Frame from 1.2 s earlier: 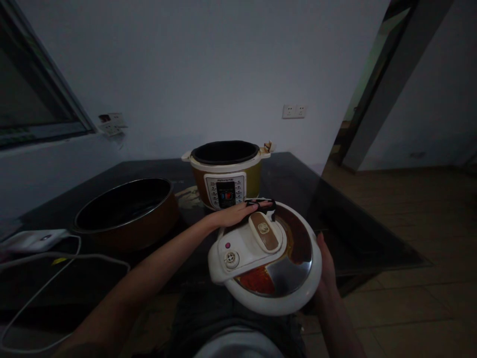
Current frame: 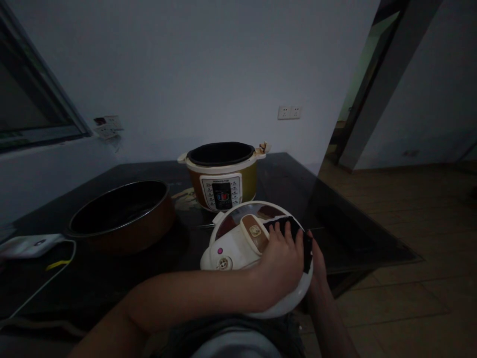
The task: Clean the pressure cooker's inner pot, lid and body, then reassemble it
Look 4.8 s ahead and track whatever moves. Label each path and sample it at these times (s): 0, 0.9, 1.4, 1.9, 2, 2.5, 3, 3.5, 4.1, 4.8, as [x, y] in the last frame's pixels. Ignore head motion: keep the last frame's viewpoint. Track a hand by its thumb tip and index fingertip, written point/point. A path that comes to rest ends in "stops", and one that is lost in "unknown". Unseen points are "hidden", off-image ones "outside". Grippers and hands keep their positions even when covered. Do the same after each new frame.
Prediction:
black and white cleaning cloth: [292, 234] [274, 204] [258, 204] [270, 206] [273, 207] [291, 222] [294, 265] [239, 309] [288, 281] [235, 313]
left hand: [297, 255]/[298, 228] [262, 204]/[266, 196] [267, 213]/[259, 216] [281, 220]/[284, 205] [285, 225]/[288, 210] [301, 248]/[309, 231] [314, 307]/[318, 278] [227, 332]/[254, 324] [289, 311]/[315, 281] [219, 315]/[242, 300]
right hand: [302, 232]/[291, 230] [299, 234]/[288, 231] [300, 234]/[289, 232] [300, 233]/[289, 229] [302, 231]/[289, 226] [306, 230]/[296, 226] [312, 231]/[287, 231] [307, 232]/[288, 230] stops

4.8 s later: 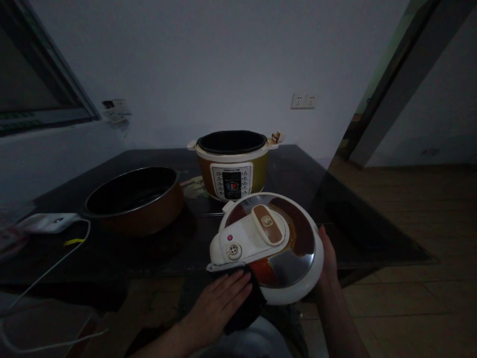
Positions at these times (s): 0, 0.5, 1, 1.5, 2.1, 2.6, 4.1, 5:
black and white cleaning cloth: [243, 298] [181, 259] [217, 264] [222, 241] [234, 234] [232, 252] [242, 269] [235, 226]
left hand: [227, 299]/[250, 287] [182, 262]/[187, 259] [224, 279]/[219, 249] [225, 258]/[229, 233] [234, 250]/[246, 229] [236, 276]/[243, 246] [235, 284]/[246, 257] [244, 248]/[249, 221]

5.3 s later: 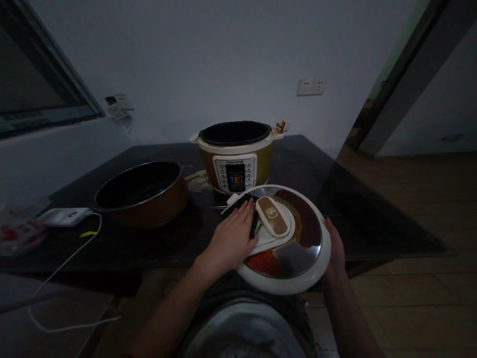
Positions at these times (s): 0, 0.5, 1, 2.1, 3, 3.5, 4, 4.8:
black and white cleaning cloth: [243, 211] [241, 221] [238, 228] [247, 238] [303, 234] [274, 260] [297, 254] [245, 201]
left hand: [256, 233]/[256, 206] [262, 242]/[256, 218] [252, 253]/[253, 227] [261, 270]/[262, 245] [317, 265]/[310, 228] [273, 291]/[291, 258] [298, 282]/[311, 248] [245, 201]/[245, 198]

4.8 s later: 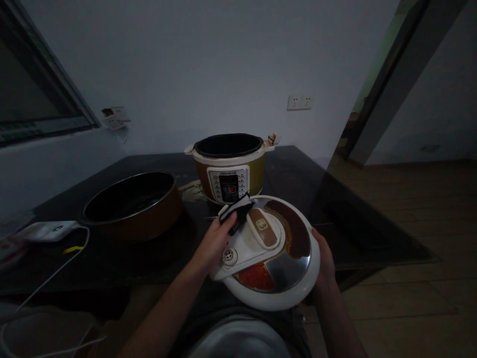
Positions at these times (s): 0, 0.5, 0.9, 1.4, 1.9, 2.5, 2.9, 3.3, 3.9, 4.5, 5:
black and white cleaning cloth: [237, 212] [260, 202] [286, 220] [298, 236] [279, 214] [294, 270] [248, 196] [258, 202] [244, 211] [253, 206] [289, 238]
left hand: [237, 212]/[238, 208] [262, 196]/[264, 202] [296, 218]/[298, 225] [307, 224]/[308, 233] [284, 216]/[283, 214] [306, 269]/[297, 263] [246, 183]/[253, 185] [261, 198]/[264, 198] [242, 205]/[252, 200] [255, 198]/[261, 201] [303, 243]/[294, 244]

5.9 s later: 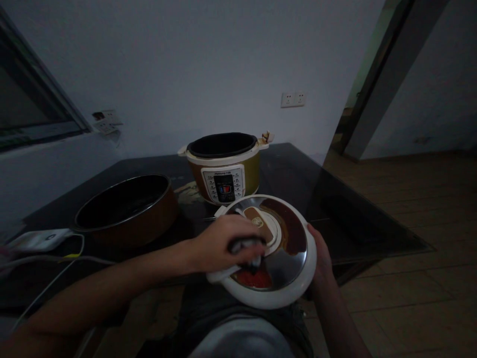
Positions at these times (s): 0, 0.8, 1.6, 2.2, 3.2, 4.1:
white-rimmed pressure cooker lid: [263, 250] [263, 249] [264, 249] [263, 249] [264, 247] [273, 249]
black and white cleaning cloth: [249, 253] [261, 235] [257, 217] [261, 227] [276, 275] [243, 297]
left hand: [267, 246]/[264, 254] [292, 257]/[289, 221] [277, 223]/[272, 206] [276, 242]/[284, 219] [289, 306]/[311, 288] [249, 260]/[244, 223]
right hand: [301, 226]/[292, 222] [302, 227]/[292, 221] [302, 226]/[290, 221] [303, 228]/[292, 222] [302, 227]/[289, 224] [320, 232]/[310, 227]

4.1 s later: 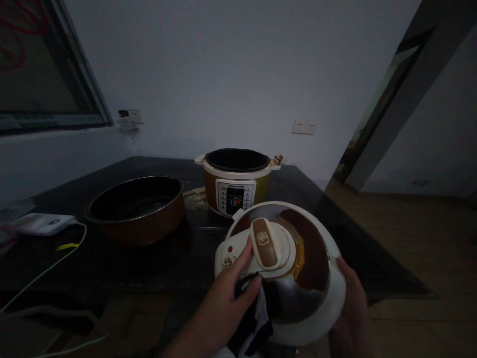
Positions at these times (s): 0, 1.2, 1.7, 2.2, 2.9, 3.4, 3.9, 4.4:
white-rimmed pressure cooker lid: [282, 271] [321, 270] [321, 263] [317, 262] [318, 232] [320, 230] stops
black and white cleaning cloth: [252, 316] [301, 330] [300, 323] [289, 330] [246, 310] [249, 309] [247, 302] [233, 269]
left hand: [260, 278]/[255, 240] [307, 289]/[307, 282] [312, 275]/[318, 282] [307, 296]/[309, 300] [260, 277]/[268, 274] [252, 275]/[260, 275] [242, 272]/[250, 270] [227, 250]/[233, 249]
right hand: [328, 260]/[319, 254] [344, 332]/[320, 323] [342, 312]/[304, 290] [335, 319]/[291, 278] [342, 267]/[315, 243] [345, 266]/[319, 247] [346, 260]/[323, 238] [326, 261]/[318, 238]

